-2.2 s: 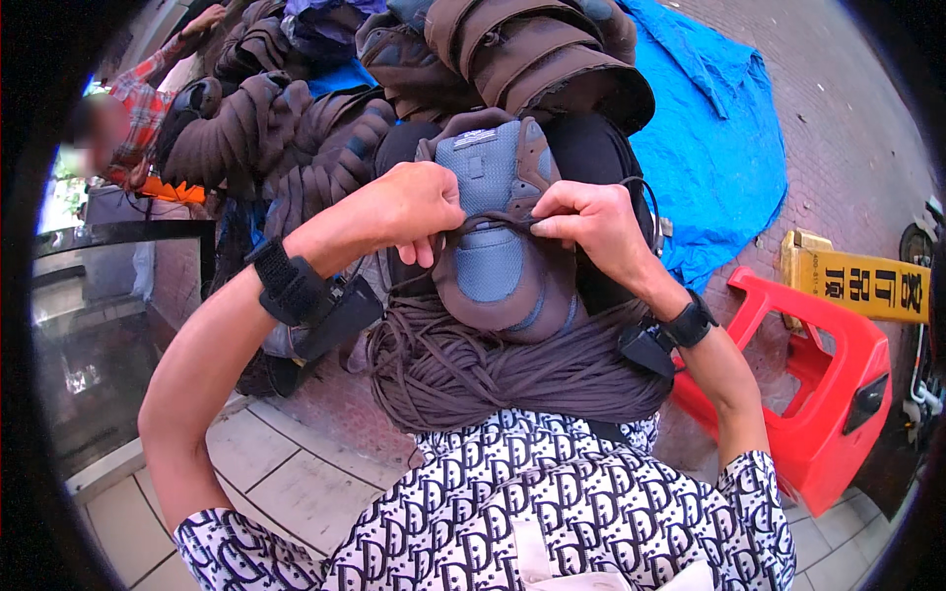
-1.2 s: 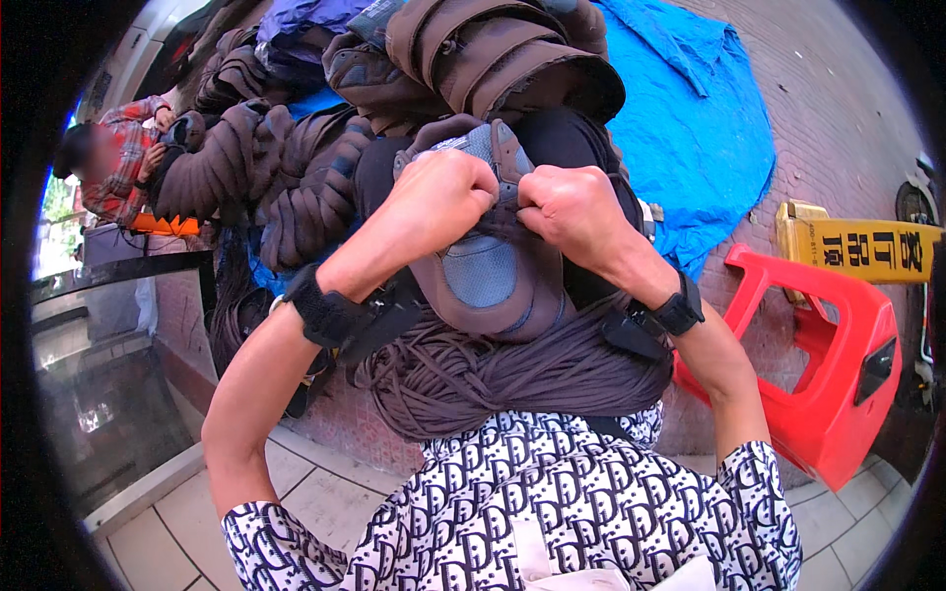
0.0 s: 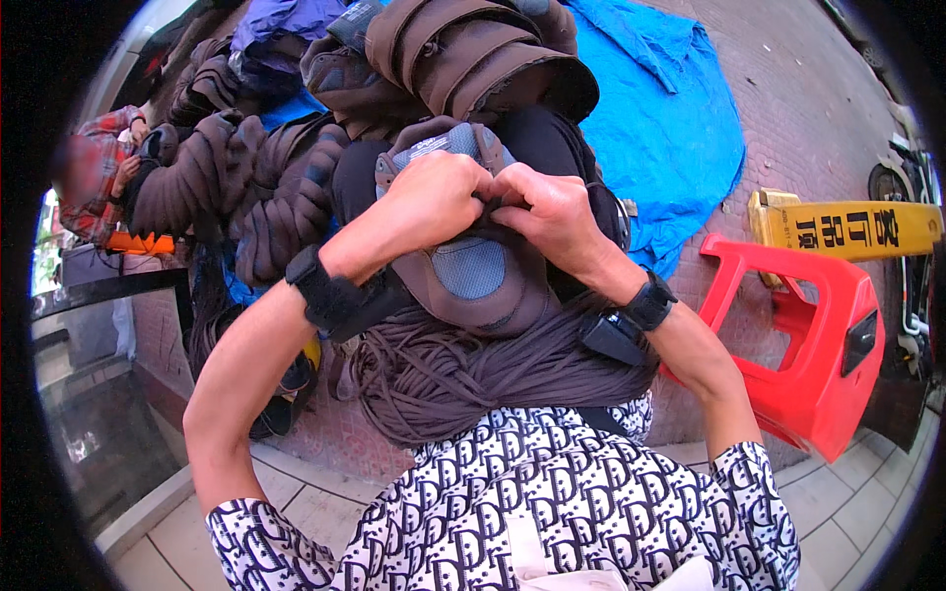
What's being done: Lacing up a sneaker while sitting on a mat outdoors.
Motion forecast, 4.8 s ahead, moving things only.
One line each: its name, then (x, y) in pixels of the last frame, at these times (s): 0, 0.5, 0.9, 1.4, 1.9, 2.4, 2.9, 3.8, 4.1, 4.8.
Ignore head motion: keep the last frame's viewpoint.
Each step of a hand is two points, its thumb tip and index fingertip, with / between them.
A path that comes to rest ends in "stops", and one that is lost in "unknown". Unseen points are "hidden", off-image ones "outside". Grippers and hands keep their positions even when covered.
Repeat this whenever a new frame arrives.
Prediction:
dark brown shoelace: (485, 222) (485, 233) (481, 233) (451, 220) (467, 233) (461, 212) (499, 204) (482, 198) (450, 203) (451, 215)
left hand: (478, 198)/(492, 187) (473, 212)/(476, 209) (469, 213)/(470, 211) (407, 198)/(418, 188) (424, 254)/(440, 230) (441, 221)/(435, 194) (480, 205)/(449, 194) (441, 207)/(432, 204) (427, 224)/(424, 195) (421, 232)/(419, 208)
right hand: (499, 213)/(502, 188) (490, 212)/(467, 177) (498, 204)/(486, 176) (489, 207)/(487, 178) (443, 238)/(429, 225) (433, 185)/(439, 180) (445, 173)/(441, 160) (421, 167)/(423, 156) (420, 177)/(421, 171) (420, 190)/(422, 186)

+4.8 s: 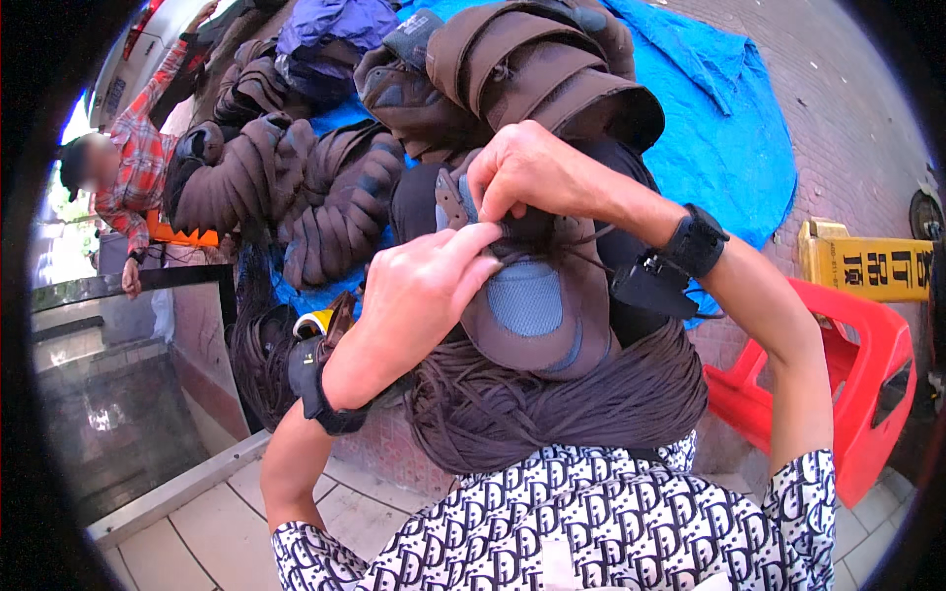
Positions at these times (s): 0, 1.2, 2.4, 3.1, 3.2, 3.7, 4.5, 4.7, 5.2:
dark brown shoelace: (520, 247) (507, 235) (517, 257) (541, 243) (540, 246) (514, 244) (512, 242) (511, 247) (530, 240)
left hand: (491, 262)/(489, 238) (224, 303)/(230, 306) (175, 223)/(178, 214) (495, 270)/(495, 261) (497, 252)/(498, 241) (431, 239)/(436, 223) (322, 187)/(346, 166) (336, 227)/(347, 205) (201, 257)/(200, 248)
right hand: (491, 220)/(492, 216) (657, 137)/(652, 143) (820, 166)/(820, 171) (603, 236)/(609, 225) (610, 245)/(618, 239) (679, 188)/(696, 192) (800, 131)/(777, 131) (773, 139)/(763, 163) (851, 173)/(842, 158)

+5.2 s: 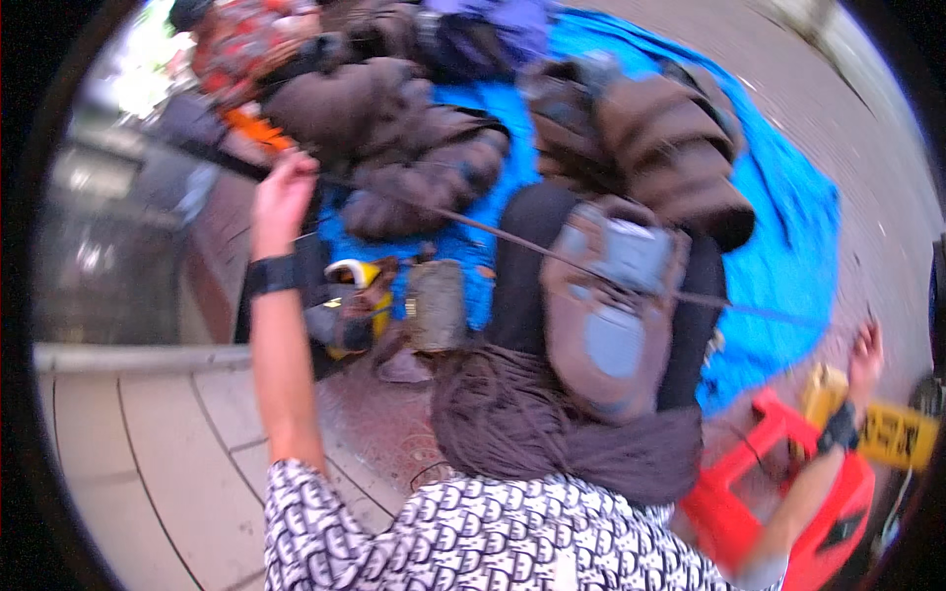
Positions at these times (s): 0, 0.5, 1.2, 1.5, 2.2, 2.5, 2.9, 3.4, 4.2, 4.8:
brown and blue sneaker upper: (615, 306) (615, 306) (612, 304) (613, 306) (607, 308) (606, 307) (602, 304) (592, 304) stops
dark brown shoelace: (621, 288) (623, 294) (605, 285) (596, 288) (592, 298) (595, 303) (591, 301) (602, 300) (618, 297) (631, 297)
left hand: (287, 158)/(289, 149) (275, 155)/(280, 149) (561, 245)/(567, 242) (566, 253)/(573, 252) (583, 265)/(592, 257) (584, 273)/(593, 262) (572, 276)/(571, 271) (574, 274)/(566, 258) (621, 260)/(616, 253) (638, 276)/(638, 271)
right hand: (874, 330)/(871, 315) (875, 329)/(876, 316) (632, 281)/(628, 265) (617, 306)/(615, 291) (605, 313)/(607, 295) (609, 320)/(609, 302) (603, 320)/(602, 304) (632, 324)/(631, 306) (655, 286)/(656, 285) (657, 295)/(663, 289)

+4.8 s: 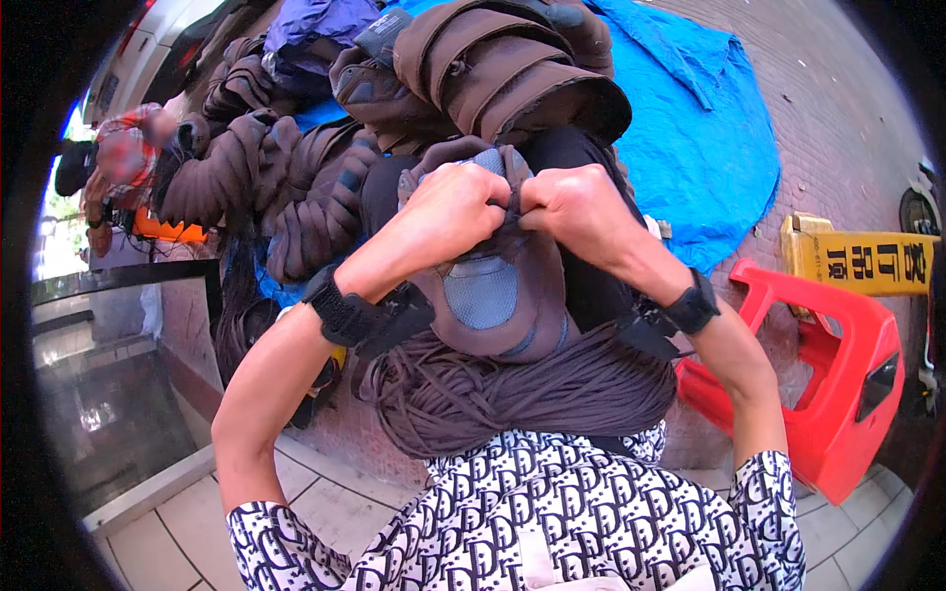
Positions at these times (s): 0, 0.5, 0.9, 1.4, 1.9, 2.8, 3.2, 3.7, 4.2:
dark brown shoelace: (500, 236) (453, 242) (461, 222) (484, 224) (475, 228) (485, 224) (484, 226) (452, 243) (459, 251)
left hand: (495, 212)/(500, 206) (400, 243)/(416, 241) (381, 198)/(398, 198) (206, 278)/(206, 264) (205, 250)/(207, 236) (193, 251)/(198, 247) (274, 195)/(279, 179) (417, 219)/(412, 212) (436, 237)/(441, 207)
right hand: (526, 222)/(531, 213) (490, 203)/(485, 188) (460, 191)/(446, 183) (781, 126)/(773, 118) (813, 124)/(799, 108) (826, 131)/(819, 121) (726, 97)/(717, 94) (465, 240)/(463, 226) (479, 255)/(474, 239)

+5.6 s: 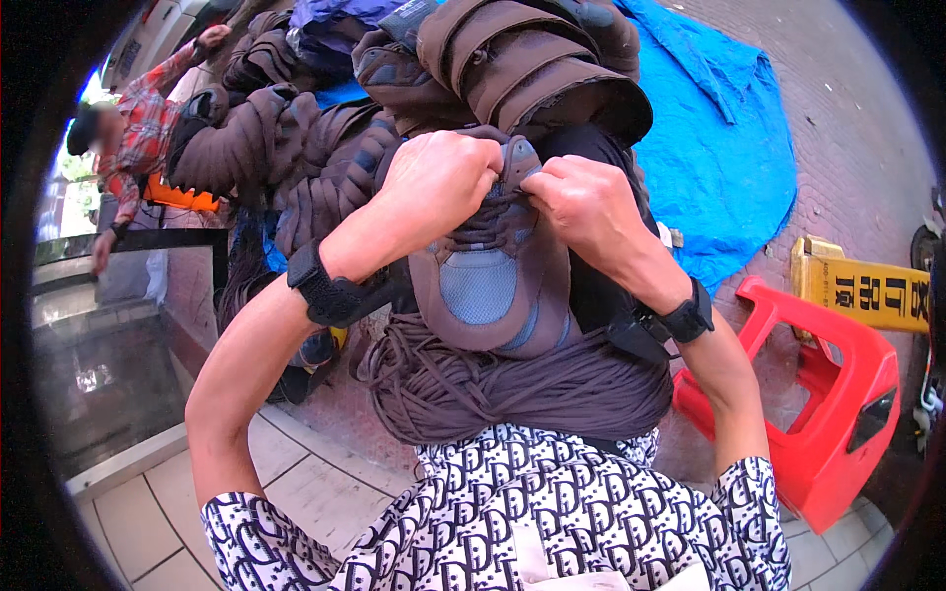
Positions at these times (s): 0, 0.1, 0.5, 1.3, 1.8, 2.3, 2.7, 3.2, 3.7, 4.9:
left hand: (486, 176)/(484, 169) (489, 174)/(492, 166) (495, 181)/(502, 174) (494, 185)/(498, 179) (477, 186)/(477, 180) (484, 181)/(482, 175) (487, 175)/(488, 166) (439, 165)/(449, 159) (448, 186)/(457, 169) (443, 148)/(462, 141)
right hand: (534, 198)/(542, 197) (534, 195)/(541, 196) (526, 191)/(531, 190) (535, 193)/(532, 182) (571, 211)/(562, 191) outside outside (542, 192)/(523, 156) (486, 182)/(490, 167) (504, 107)/(495, 108)

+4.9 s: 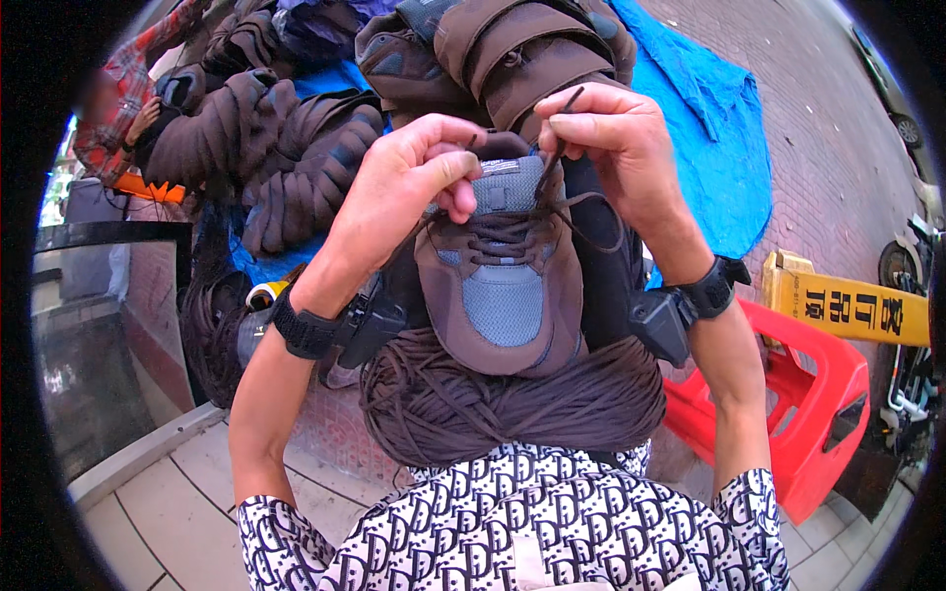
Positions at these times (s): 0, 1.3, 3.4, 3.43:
left hand: (471, 157)/(489, 151) (471, 195)/(466, 189) (488, 199)/(494, 186) (489, 200)/(494, 186)
right hand: (549, 124)/(536, 123) (530, 191)/(536, 184) (542, 200)/(540, 185) (541, 200)/(539, 185)

